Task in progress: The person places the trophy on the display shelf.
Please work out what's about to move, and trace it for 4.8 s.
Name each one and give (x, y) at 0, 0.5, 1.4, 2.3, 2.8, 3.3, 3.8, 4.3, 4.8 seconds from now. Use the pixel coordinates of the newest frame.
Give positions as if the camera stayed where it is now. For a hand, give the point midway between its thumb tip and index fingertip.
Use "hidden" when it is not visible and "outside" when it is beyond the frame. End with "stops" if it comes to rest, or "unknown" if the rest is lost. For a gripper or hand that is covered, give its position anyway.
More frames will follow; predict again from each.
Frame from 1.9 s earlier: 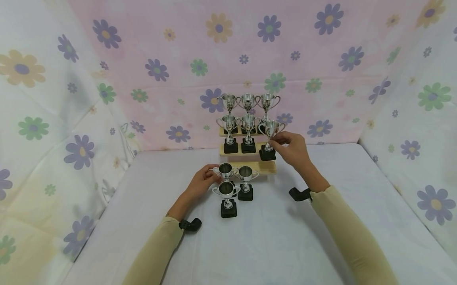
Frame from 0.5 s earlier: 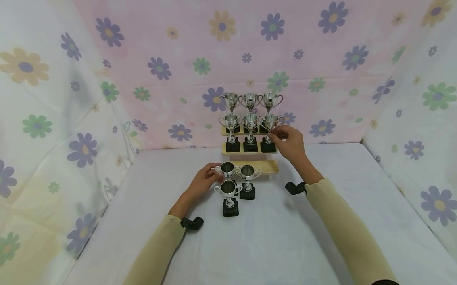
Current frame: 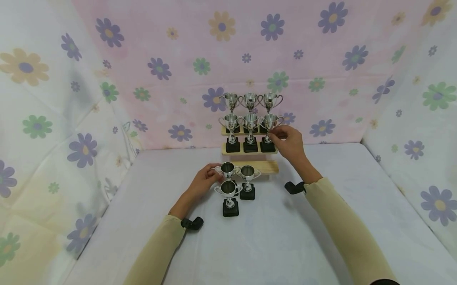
right hand: (265, 134) (265, 134) (265, 149) (254, 170) (248, 179) (242, 182) stops

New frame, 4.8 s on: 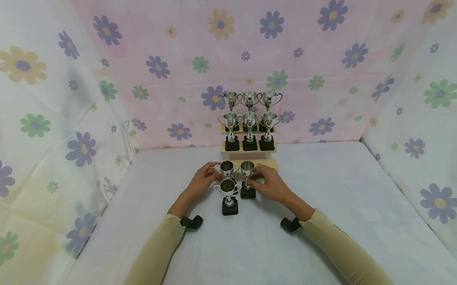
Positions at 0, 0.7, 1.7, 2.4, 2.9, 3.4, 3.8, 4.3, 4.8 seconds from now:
silver trophy with black base: (248, 179) (250, 172) (243, 156) (235, 154) stops
right hand: (243, 180) (245, 173) (238, 158) (230, 155) (227, 155) (227, 153) (227, 154) (230, 153) (236, 160)

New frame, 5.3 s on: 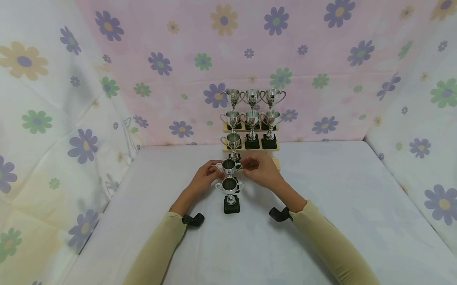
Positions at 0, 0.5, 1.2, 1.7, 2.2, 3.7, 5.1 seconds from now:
silver trophy with black base: (228, 171) (228, 171) (229, 171) (229, 171) (229, 171) (242, 163) (254, 151)
right hand: (237, 167) (231, 174) (228, 176) (227, 176) (226, 176) (238, 164) (249, 152)

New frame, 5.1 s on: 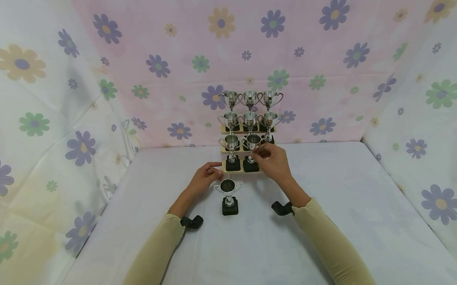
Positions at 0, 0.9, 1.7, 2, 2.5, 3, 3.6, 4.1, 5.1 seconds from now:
right hand: (247, 153) (247, 154) (247, 154) (247, 154) (246, 154) (249, 155) (246, 166) (232, 187) (222, 196)

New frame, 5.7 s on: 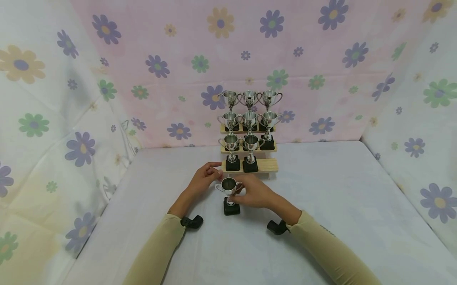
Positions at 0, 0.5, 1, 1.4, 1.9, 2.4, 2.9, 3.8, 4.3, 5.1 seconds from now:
silver trophy with black base: (230, 196) (236, 189) (244, 180) (251, 174) (259, 167) (268, 159) (271, 155) stops
right hand: (223, 195) (228, 187) (237, 179) (243, 173) (255, 169) (263, 162) (267, 157) stops

